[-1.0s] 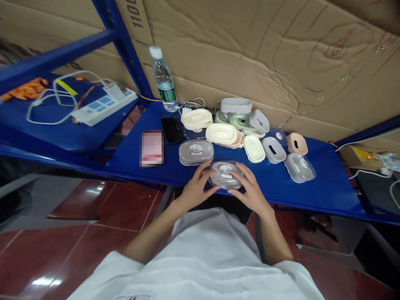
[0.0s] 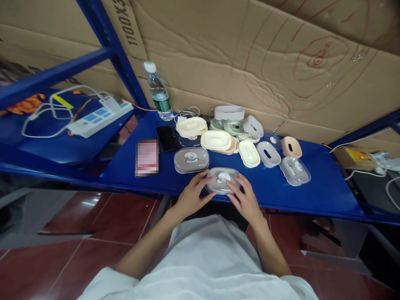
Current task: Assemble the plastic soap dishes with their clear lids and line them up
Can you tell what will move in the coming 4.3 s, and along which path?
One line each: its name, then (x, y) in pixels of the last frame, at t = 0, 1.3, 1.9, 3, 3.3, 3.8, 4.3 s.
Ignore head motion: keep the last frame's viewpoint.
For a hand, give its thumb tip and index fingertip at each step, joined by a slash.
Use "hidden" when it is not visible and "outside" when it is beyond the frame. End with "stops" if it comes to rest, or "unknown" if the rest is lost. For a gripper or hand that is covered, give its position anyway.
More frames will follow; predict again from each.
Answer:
grey soap dish: (223, 182) (317, 173) stops
clear plastic lid: (223, 179) (317, 170) stops
grey soap dish: (268, 154) (268, 154) (271, 166) (239, 174) (223, 179) (224, 183) (225, 183)
cream oval tray: (249, 153) (249, 153) (249, 153) (223, 186) hidden hidden hidden
left hand: (213, 192)/(213, 178) (210, 188)/(213, 184) (211, 187)/(214, 183) (216, 194)/(217, 179) (213, 192)/(218, 182) (214, 193)/(218, 186) (214, 193)/(219, 185)
right hand: (230, 195)/(227, 182) (321, 179)/(336, 173) (263, 178)/(264, 169) (240, 190)/(237, 181) (218, 199)/(216, 186) (259, 148)/(266, 139) (262, 150)/(267, 145)

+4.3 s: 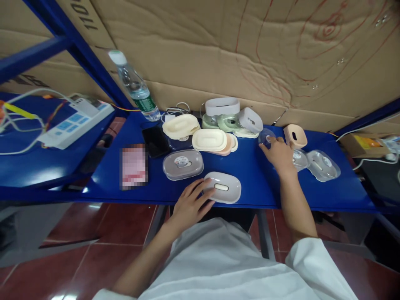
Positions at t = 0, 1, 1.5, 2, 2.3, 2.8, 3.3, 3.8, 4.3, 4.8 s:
grey soap dish: (223, 187) (219, 190) (220, 190) (281, 180) (292, 181) stops
clear plastic lid: (267, 138) (220, 187) (221, 187) (282, 178) (293, 178) stops
grey soap dish: (223, 107) (223, 107) (223, 107) (223, 107) (223, 107) (223, 107) (223, 107) (223, 107) (227, 109) (231, 124)
cream oval tray: (209, 140) (209, 140) (209, 140) (209, 140) (209, 140) (209, 140) (209, 140) (212, 139) (227, 155) (219, 187)
clear plastic lid: hidden hidden hidden hidden hidden (247, 128) (250, 132) (272, 154) (257, 160) (257, 160)
grey soap dish: (251, 120) (251, 120) (251, 120) (251, 120) (251, 120) (262, 125) (276, 133) stops
left hand: (211, 199)/(216, 191) (206, 199)/(208, 183) (206, 199)/(209, 186) (204, 198)/(208, 182) (204, 197)/(209, 183) (204, 199)/(209, 184) (207, 199)/(213, 184) (206, 153)/(209, 146) (225, 172)/(225, 171) (213, 198)/(216, 184)
right hand: (262, 145)/(268, 139) (229, 208)/(221, 197) (223, 206)/(220, 186) (281, 193)/(288, 178) (248, 157)/(245, 145) (248, 137)/(252, 124) (243, 137)/(248, 128) (242, 142)/(240, 134) (244, 127)/(239, 114) (235, 142)/(231, 136)

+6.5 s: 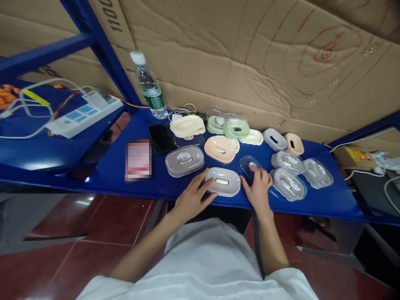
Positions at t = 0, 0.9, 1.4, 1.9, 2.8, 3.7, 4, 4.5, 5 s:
grey soap dish: (223, 182) (221, 181) (235, 179) (265, 163) stops
clear plastic lid: (251, 167) (221, 178) (235, 176) (266, 160) stops
peach soap dish: (220, 148) (220, 148) (220, 148) (220, 147) (250, 172) (220, 179) (219, 178) (219, 177) (220, 184)
cream oval tray: (238, 146) (238, 146) (238, 146) (238, 146) (228, 149) hidden hidden hidden hidden
green soap dish: (236, 128) (236, 128) (236, 128) (236, 128) (236, 128) (236, 128) (236, 128) (234, 132) (224, 163)
left hand: (214, 193)/(216, 179) (212, 194)/(211, 170) (211, 192)/(211, 171) (209, 189)/(213, 175) (230, 174)/(232, 161) (209, 191)/(214, 182) stops
right hand: (242, 174)/(249, 164) (219, 194)/(216, 183) (236, 191)/(232, 178) (225, 169)/(220, 157) (254, 191)/(254, 184) (231, 196)/(221, 186) (240, 156)/(236, 146) (240, 140)/(233, 137) (232, 173)/(224, 167)

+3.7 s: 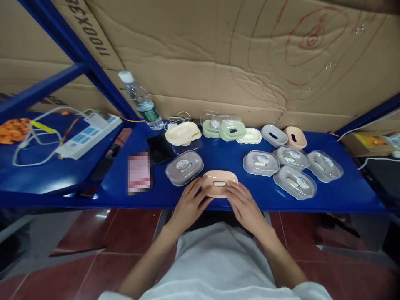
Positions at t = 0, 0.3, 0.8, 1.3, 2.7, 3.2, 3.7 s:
green soap dish: (233, 131) (233, 131) (229, 135) (221, 167) (221, 153) stops
clear plastic lid: (229, 122) (229, 122) (229, 122) (229, 122) (247, 134) (221, 182) (215, 184)
right hand: (232, 201)/(220, 191) (237, 159)/(232, 148) (236, 141)/(229, 139) (230, 176)/(222, 172) (243, 142)/(247, 135) (240, 196)/(238, 185) (226, 200)/(219, 181)

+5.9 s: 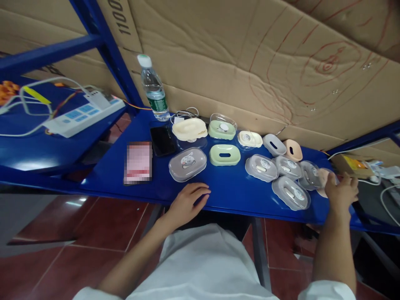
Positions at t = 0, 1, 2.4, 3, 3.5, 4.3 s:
green soap dish: (224, 155) (225, 155) (223, 180) (219, 180) (222, 199) (226, 190)
clear plastic lid: (247, 140) (247, 140) (247, 140) (243, 152) (238, 170) (229, 187)
cream oval tray: (251, 138) (272, 139) hidden hidden hidden hidden
left hand: (207, 195)/(211, 193) (223, 169)/(230, 159) (212, 197)/(226, 190) (215, 195)/(219, 189) (217, 212)/(214, 209) (216, 202)/(221, 183)
right hand: (330, 171)/(340, 163) (277, 144)/(274, 135) (229, 198)/(226, 188) (231, 161)/(232, 152) (234, 183)/(235, 175) (224, 205)/(220, 191)

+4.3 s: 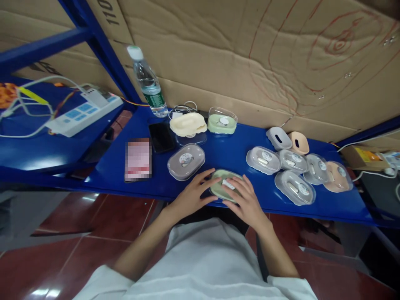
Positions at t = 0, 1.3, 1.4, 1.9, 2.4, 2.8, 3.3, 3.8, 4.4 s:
green soap dish: (226, 186) (222, 151) (234, 145) (258, 134) (253, 134) stops
clear plastic lid: (227, 183) (223, 147) (235, 142) (259, 130) (254, 130) stops
grey soap dish: (279, 138) (279, 138) (279, 138) (279, 138) (277, 134) (290, 120) (235, 174) (254, 170) (224, 185)
cream oval tray: (188, 124) (188, 124) (188, 124) (188, 124) (188, 124) (188, 124) (189, 123) (215, 166) hidden
grey soap dish with clear lid: (186, 162) (186, 162) (186, 162) (186, 162) (182, 162) (194, 162) (199, 158) stops
left hand: (216, 197)/(221, 179) (210, 186)/(215, 173) (210, 187)/(216, 176) (211, 190)/(216, 184) (185, 175)/(186, 161) (190, 178)/(198, 166) (185, 140)/(187, 131) (200, 179)/(206, 175) (210, 198)/(215, 190)
right hand: (224, 201)/(220, 186) (235, 158)/(225, 150) (237, 153)/(230, 145) (245, 141)/(249, 133) (270, 141)/(274, 138) (295, 126)/(294, 122) (236, 188)/(228, 180) (252, 184)/(250, 179) (222, 204)/(216, 195)

